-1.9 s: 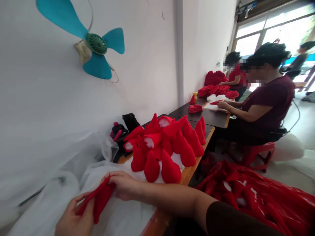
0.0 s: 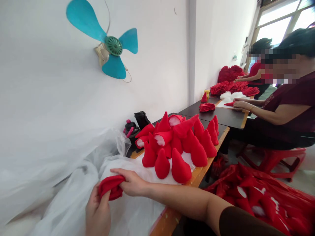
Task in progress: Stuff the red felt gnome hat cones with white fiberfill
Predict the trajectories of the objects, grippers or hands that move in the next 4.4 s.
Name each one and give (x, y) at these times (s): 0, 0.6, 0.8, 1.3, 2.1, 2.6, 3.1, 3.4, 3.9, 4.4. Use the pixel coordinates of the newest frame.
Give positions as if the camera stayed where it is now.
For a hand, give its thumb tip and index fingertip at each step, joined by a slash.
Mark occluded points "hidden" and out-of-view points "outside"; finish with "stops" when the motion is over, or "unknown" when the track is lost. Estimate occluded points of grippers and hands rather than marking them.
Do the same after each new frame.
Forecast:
red felt gnome hat cone: (111, 187) (109, 192) (107, 193) (108, 191) (105, 199) (110, 197) (109, 201) (108, 200) (111, 202) (112, 190)
right hand: (119, 186)/(111, 172) (114, 192)/(103, 179) (115, 196)/(107, 191) (110, 184)/(114, 188) (109, 196)/(114, 189) (108, 202)/(109, 198) (111, 204)/(117, 203) (107, 202)/(115, 200) (112, 204)/(114, 205) (117, 192)/(117, 192)

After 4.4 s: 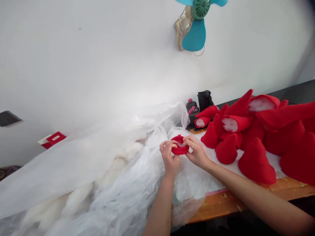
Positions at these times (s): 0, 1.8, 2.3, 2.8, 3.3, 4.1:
red felt gnome hat cone: (180, 146) (178, 152) (178, 156) (177, 153) (177, 147) (183, 140)
left hand: (177, 150)/(178, 149) (174, 142)/(176, 150) (175, 142)/(176, 151) (173, 140)/(173, 147) (174, 141)/(169, 137) (177, 141)/(172, 140)
right hand: (183, 148)/(183, 148) (179, 149)/(180, 153) (181, 154)/(182, 161) (177, 155)/(175, 154) (176, 143)/(176, 145) (191, 128)/(192, 139)

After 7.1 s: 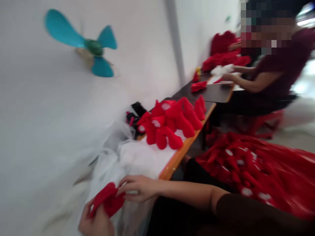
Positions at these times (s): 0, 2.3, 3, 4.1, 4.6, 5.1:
red felt gnome hat cone: (107, 200) (124, 172) hidden (113, 181) (124, 176) (112, 175)
clump of white fiberfill: hidden (83, 200) (112, 169) (123, 157) (132, 155) (119, 164)
left hand: (105, 196)/(99, 197) (126, 171)/(126, 170) (112, 176)/(107, 170) (101, 180)/(99, 182) (115, 171)/(108, 172) (104, 170)/(104, 167)
right hand: (122, 201)/(117, 199) (77, 201)/(78, 202) (122, 170)/(114, 159) (127, 158)/(124, 156) (128, 149)/(124, 149) (119, 170)/(121, 170)

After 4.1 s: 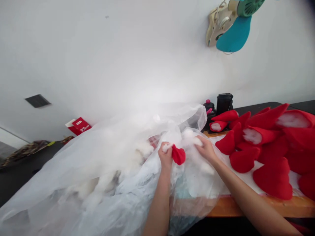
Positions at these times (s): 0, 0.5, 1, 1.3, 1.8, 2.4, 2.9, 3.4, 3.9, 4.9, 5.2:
red felt gnome hat cone: (178, 155) (186, 157) (182, 151) (184, 144) (189, 144) (194, 143) (188, 142) (195, 146) (182, 147) (182, 145) (183, 144)
clump of white fiberfill: (192, 141) (204, 147) (191, 146) (193, 154) hidden hidden (194, 159) (191, 162) (189, 164) (189, 157) (189, 158)
left hand: (171, 146)/(169, 146) (181, 147)/(176, 143) (179, 142)/(179, 139) (190, 151)/(194, 148) (195, 158)/(200, 157) (188, 154)/(190, 151) (184, 152)/(183, 146) (196, 159)/(194, 150) (179, 153)/(177, 151) (184, 153)/(181, 150) (185, 151)/(183, 149)
right hand: (195, 144)/(193, 140) (205, 139)/(197, 135) (190, 152)/(190, 153) (188, 155)/(189, 157) (189, 150)/(189, 149) (193, 146)/(196, 142) (190, 148)/(195, 145) (197, 144)/(203, 146) (187, 154)/(184, 144) (190, 149)/(189, 145) (190, 151)/(189, 145)

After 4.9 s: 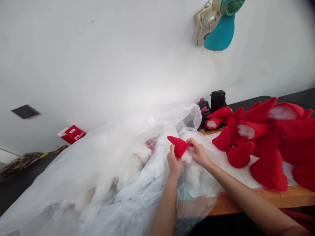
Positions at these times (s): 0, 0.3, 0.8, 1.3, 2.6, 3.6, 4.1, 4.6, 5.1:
red felt gnome hat cone: (179, 146) (180, 144) (180, 142) (167, 148) (181, 146) (180, 146) (187, 146) (188, 147) (195, 152)
clump of white fiberfill: (187, 157) (187, 158) (187, 153) (179, 151) (190, 156) hidden hidden hidden hidden
left hand: (181, 154)/(178, 151) (182, 152)/(180, 150) (175, 148)/(173, 144) (169, 145)/(171, 143) (178, 154)/(174, 155) (177, 154)/(174, 159) (183, 156)/(182, 160) (183, 157)/(179, 162) (186, 161)/(186, 163)
right hand: (187, 149)/(185, 145) (188, 151)/(185, 146) (188, 144)/(187, 142) (180, 158)/(177, 152) (188, 152)/(194, 151) (189, 151)/(193, 156) (193, 149)/(193, 149) (194, 148)/(197, 152) (191, 140)/(189, 141)

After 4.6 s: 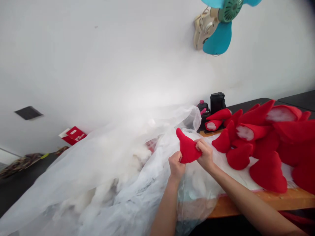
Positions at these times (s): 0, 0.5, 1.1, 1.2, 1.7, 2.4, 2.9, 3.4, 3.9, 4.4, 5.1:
red felt gnome hat cone: (188, 148) (195, 154) (180, 146) (182, 146) (191, 150) (182, 158) (180, 159) (178, 156) (180, 158) (174, 159) (180, 158)
left hand: (183, 158)/(179, 163) (186, 163)/(185, 164) (181, 152)/(180, 156) (183, 153)/(181, 159) (192, 160)/(187, 167) (175, 147)/(178, 148) (177, 150)/(176, 151) (175, 148)/(175, 153) (178, 152)/(178, 149) (169, 151)/(173, 150) (161, 150)/(168, 144)
right hand: (194, 150)/(197, 153) (191, 142)/(189, 142) (188, 152)/(185, 143) (190, 150)/(187, 144) (191, 149)/(192, 145) (187, 153)/(187, 147) (177, 176)/(173, 161) (178, 171)/(177, 162) (178, 177)/(173, 157) (180, 170)/(171, 156) (187, 151)/(178, 152)

